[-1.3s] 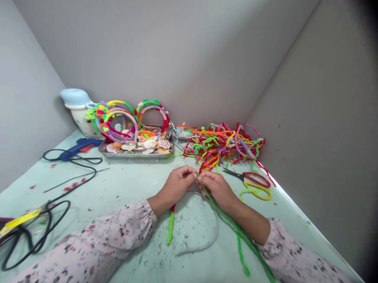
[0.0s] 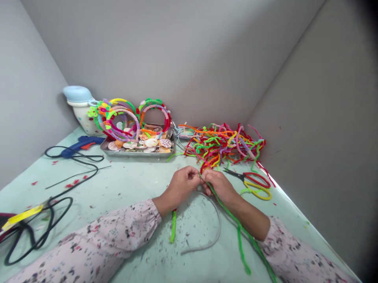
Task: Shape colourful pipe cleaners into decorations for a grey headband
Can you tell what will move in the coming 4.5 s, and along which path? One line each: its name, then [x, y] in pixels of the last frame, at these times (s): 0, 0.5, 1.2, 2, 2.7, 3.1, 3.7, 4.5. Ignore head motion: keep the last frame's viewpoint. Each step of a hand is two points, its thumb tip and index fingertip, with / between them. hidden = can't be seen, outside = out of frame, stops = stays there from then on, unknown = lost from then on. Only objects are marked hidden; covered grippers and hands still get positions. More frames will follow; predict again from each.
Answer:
long green pipe cleaner: [239, 224] [239, 223] [238, 227] [238, 226] [237, 227] [236, 229] [228, 235] [229, 234]
left hand: [199, 177]/[200, 179] [200, 178]/[201, 179] [200, 173]/[201, 174] [192, 171]/[193, 174] [200, 168]/[198, 175] [199, 167]/[193, 176] [198, 170]/[195, 178] [197, 169]/[197, 173]
right hand: [204, 178]/[204, 183] [205, 178]/[204, 183] [205, 177]/[204, 182] [205, 180]/[206, 185] [201, 177]/[199, 182] [199, 179]/[197, 186] [199, 179]/[198, 184] [202, 179]/[200, 184]

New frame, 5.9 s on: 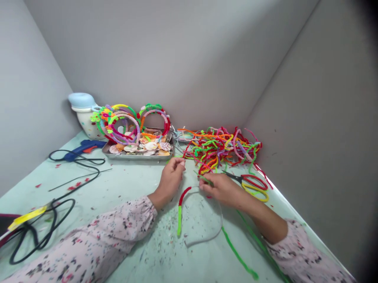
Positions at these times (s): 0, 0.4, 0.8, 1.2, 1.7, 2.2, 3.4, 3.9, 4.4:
grey headband partly wrapped in red and green: [210, 197] [221, 191] [201, 194] [185, 188] [183, 187] [184, 186] [190, 174] [185, 172] [185, 172]
long green pipe cleaner: [249, 228] [245, 227] [239, 228] [258, 217] [251, 212] [252, 217] [289, 196] [283, 198] [248, 215]
left hand: [184, 163]/[185, 162] [197, 172]/[199, 167] [198, 169]/[199, 174] [195, 167]/[197, 170] [198, 171]/[193, 168] [201, 175]/[198, 176] [200, 175]/[198, 175] [194, 168]/[191, 168] [198, 174]/[195, 174]
right hand: [203, 186]/[203, 189] [205, 169]/[206, 174] [200, 171]/[199, 176] [217, 158]/[211, 167] [210, 169]/[201, 159] [220, 165]/[212, 157] [206, 167]/[206, 172] [219, 164]/[210, 162] [205, 174]/[199, 171]

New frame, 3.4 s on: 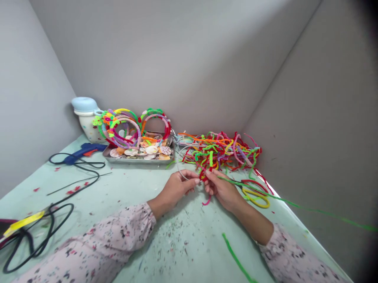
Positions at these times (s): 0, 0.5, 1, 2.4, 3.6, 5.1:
long green pipe cleaner: [289, 203] [284, 205] [249, 222] [257, 170] [255, 234] [252, 144]
left hand: [200, 180]/[198, 180] [194, 173]/[191, 173] [198, 179]/[195, 179] [198, 179]/[195, 178] [198, 180]/[197, 181] [195, 174]/[194, 186]
right hand: [206, 172]/[206, 177] [219, 169]/[211, 167] [205, 179]/[199, 176] [203, 181]/[199, 191] [203, 181]/[196, 177] [210, 175]/[203, 174]

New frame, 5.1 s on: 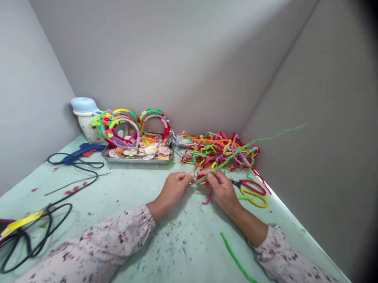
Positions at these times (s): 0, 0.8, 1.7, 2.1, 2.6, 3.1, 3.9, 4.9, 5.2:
long green pipe cleaner: [249, 144] [272, 157] [262, 158] [264, 159] [261, 151] [259, 152] [265, 149] [254, 149] [268, 167]
left hand: [194, 173]/[192, 185] [195, 175]/[195, 177] [195, 178]/[198, 177] [195, 178]/[198, 178] [195, 178]/[198, 179] [195, 177]/[197, 180] [195, 178]/[196, 181] stops
right hand: [208, 174]/[202, 174] [216, 170]/[213, 169] [209, 174]/[207, 172] [199, 181]/[197, 178] [199, 182]/[196, 179] stops

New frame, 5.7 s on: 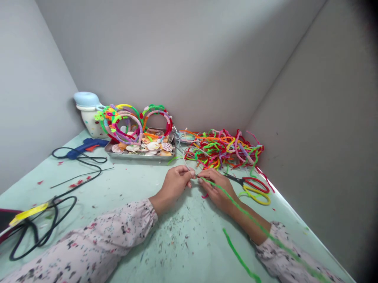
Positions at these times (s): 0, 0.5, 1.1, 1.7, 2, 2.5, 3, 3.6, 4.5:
grey headband partly wrapped in red and green: [190, 171] [190, 171] [198, 169] [196, 174] [195, 174] [194, 175] stops
long green pipe cleaner: [254, 221] [222, 228] [228, 226] [238, 224] [258, 222] [265, 221] [268, 223] [269, 223] [280, 212]
left hand: [196, 171]/[194, 175] [195, 173]/[194, 175] [195, 177]/[205, 169] [196, 177]/[201, 176] [196, 177]/[201, 175] [198, 179]/[199, 177] stops
right hand: [201, 180]/[197, 178] [204, 179]/[196, 179] [208, 176]/[203, 176] [205, 180]/[201, 176] stops

